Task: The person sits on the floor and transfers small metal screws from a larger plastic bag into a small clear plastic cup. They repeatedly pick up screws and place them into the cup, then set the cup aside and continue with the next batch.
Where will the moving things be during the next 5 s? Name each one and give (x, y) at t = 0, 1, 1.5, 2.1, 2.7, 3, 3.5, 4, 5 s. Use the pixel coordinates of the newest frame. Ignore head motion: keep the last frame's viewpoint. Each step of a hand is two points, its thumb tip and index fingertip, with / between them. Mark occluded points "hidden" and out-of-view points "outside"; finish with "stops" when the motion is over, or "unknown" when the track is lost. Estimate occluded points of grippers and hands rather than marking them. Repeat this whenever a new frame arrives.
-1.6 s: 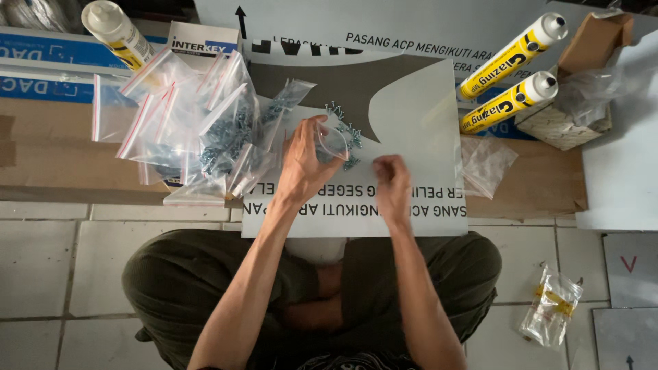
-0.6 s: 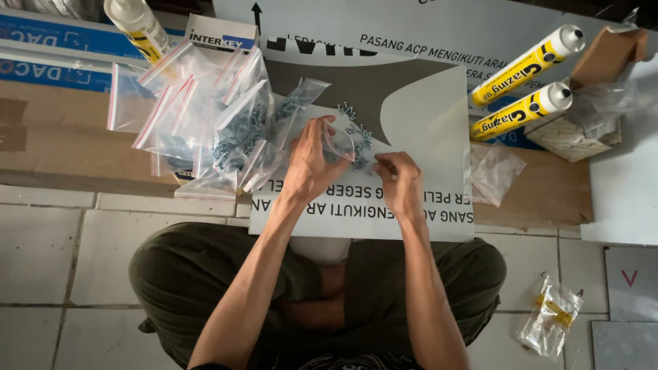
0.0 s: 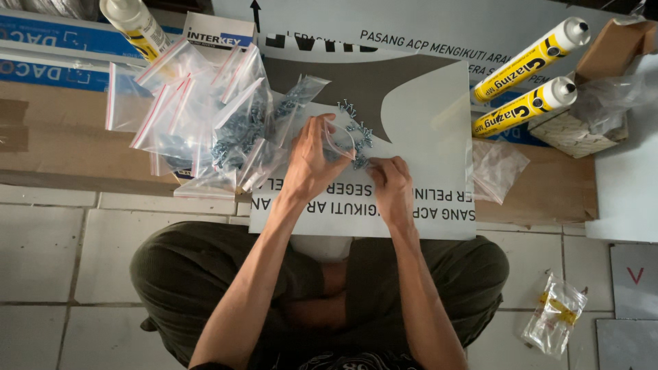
right hand: (371, 166)/(371, 165) (356, 138)/(351, 133) (358, 168)/(367, 163) (381, 156)/(385, 156) (363, 153)/(371, 136) (369, 145)/(372, 140) (371, 145)/(375, 137) (381, 131)/(386, 127) (371, 139)/(371, 139)

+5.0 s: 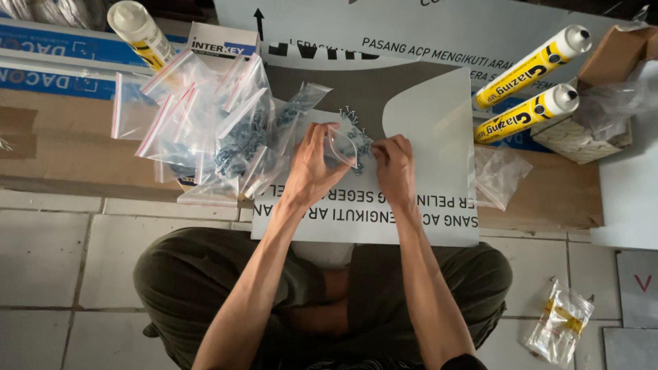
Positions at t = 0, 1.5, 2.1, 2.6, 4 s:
right hand: (373, 146)/(373, 146) (366, 143)/(367, 137) (378, 137)/(380, 123) (374, 138)/(377, 130) (371, 154)/(373, 151)

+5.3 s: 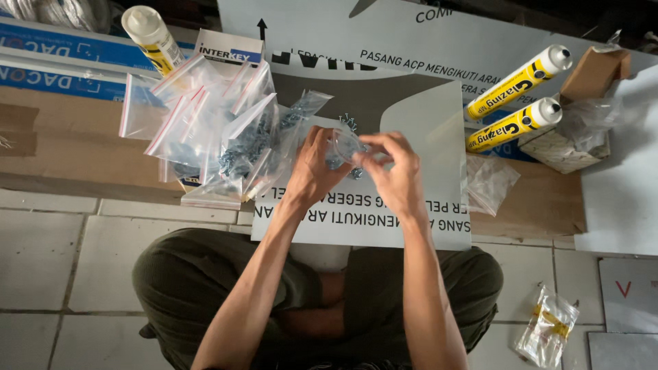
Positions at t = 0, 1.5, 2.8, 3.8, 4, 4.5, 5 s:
small clear zip bag with screws: (345, 147) (346, 162) (208, 54) (236, 54) stops
clear red-striped zip bag of screws: (303, 109) (303, 109) (303, 109) (306, 94) (307, 65) (168, 82) (173, 80)
left hand: (352, 163)/(336, 139) (343, 156)/(335, 148) (142, 21)/(139, 17) (318, 88)/(301, 89) (294, 56)/(293, 53) (169, 101)/(163, 97) (249, 126)/(253, 114)
right hand: (356, 154)/(360, 143) (354, 158)/(359, 161) (445, 157)/(451, 152) (428, 175)/(428, 172) (428, 174)/(429, 171) (428, 173)/(428, 171) (475, 193)/(483, 186)

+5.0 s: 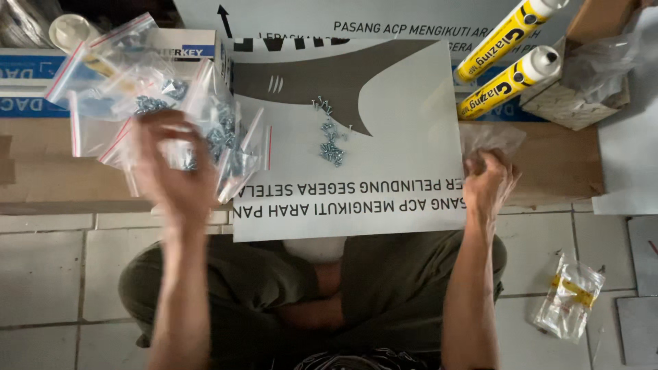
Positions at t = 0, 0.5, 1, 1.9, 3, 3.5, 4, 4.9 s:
nearly empty clear zip bag: (491, 144) (480, 151) (366, 170) (386, 184) (324, 175) (294, 156) (303, 154) (297, 148)
left hand: (189, 127)/(185, 114) (335, 165)/(336, 144) (371, 170)/(368, 170) (376, 191)/(374, 187) (327, 188)/(328, 159) (304, 171)/(285, 123) (315, 167)/(297, 119) (319, 158)/(291, 109)
right hand: (470, 162)/(478, 153) (474, 148)/(481, 144) (384, 174)/(385, 159) (362, 203)/(383, 196) (369, 148)/(368, 137) (349, 127)/(354, 125) (346, 134)/(348, 136) (340, 146)/(341, 134)

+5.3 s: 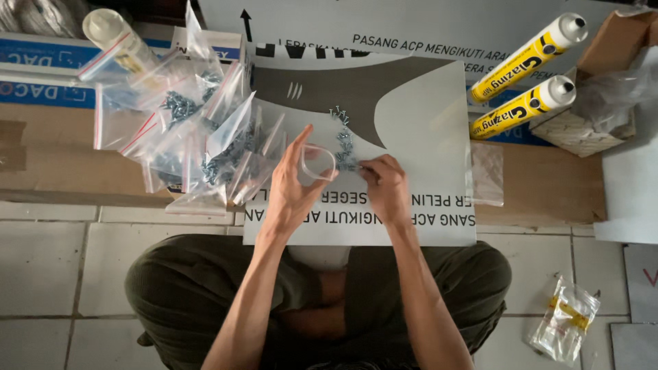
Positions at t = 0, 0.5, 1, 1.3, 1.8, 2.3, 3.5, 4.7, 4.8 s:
left hand: (336, 172)/(310, 125) (341, 177)/(320, 128) (342, 182)/(326, 126) (338, 177)/(319, 125) (340, 181)/(322, 127) (339, 180)/(320, 126) stops
right hand: (360, 169)/(359, 165) (383, 160)/(384, 153) (370, 166)/(371, 155) (360, 185)/(361, 186) (377, 166)/(380, 165) (369, 159)/(365, 151) (362, 165)/(367, 159) (353, 166)/(356, 165) (359, 158)/(366, 153)

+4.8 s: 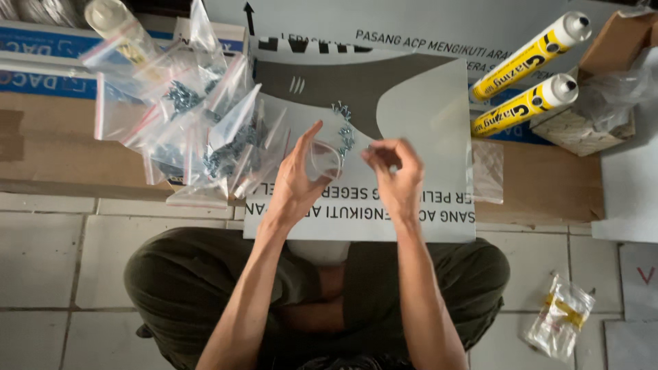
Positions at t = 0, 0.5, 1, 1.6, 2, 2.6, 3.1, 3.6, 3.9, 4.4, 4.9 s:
right hand: (362, 151)/(369, 147) (343, 166)/(345, 151) (349, 168)/(349, 162) (355, 164)/(354, 160) (358, 165)/(365, 152) (337, 151)/(339, 145) (339, 163)/(337, 162) (353, 172)/(360, 173) (357, 144)/(361, 143) (342, 152)/(342, 146) (349, 162)/(350, 161)

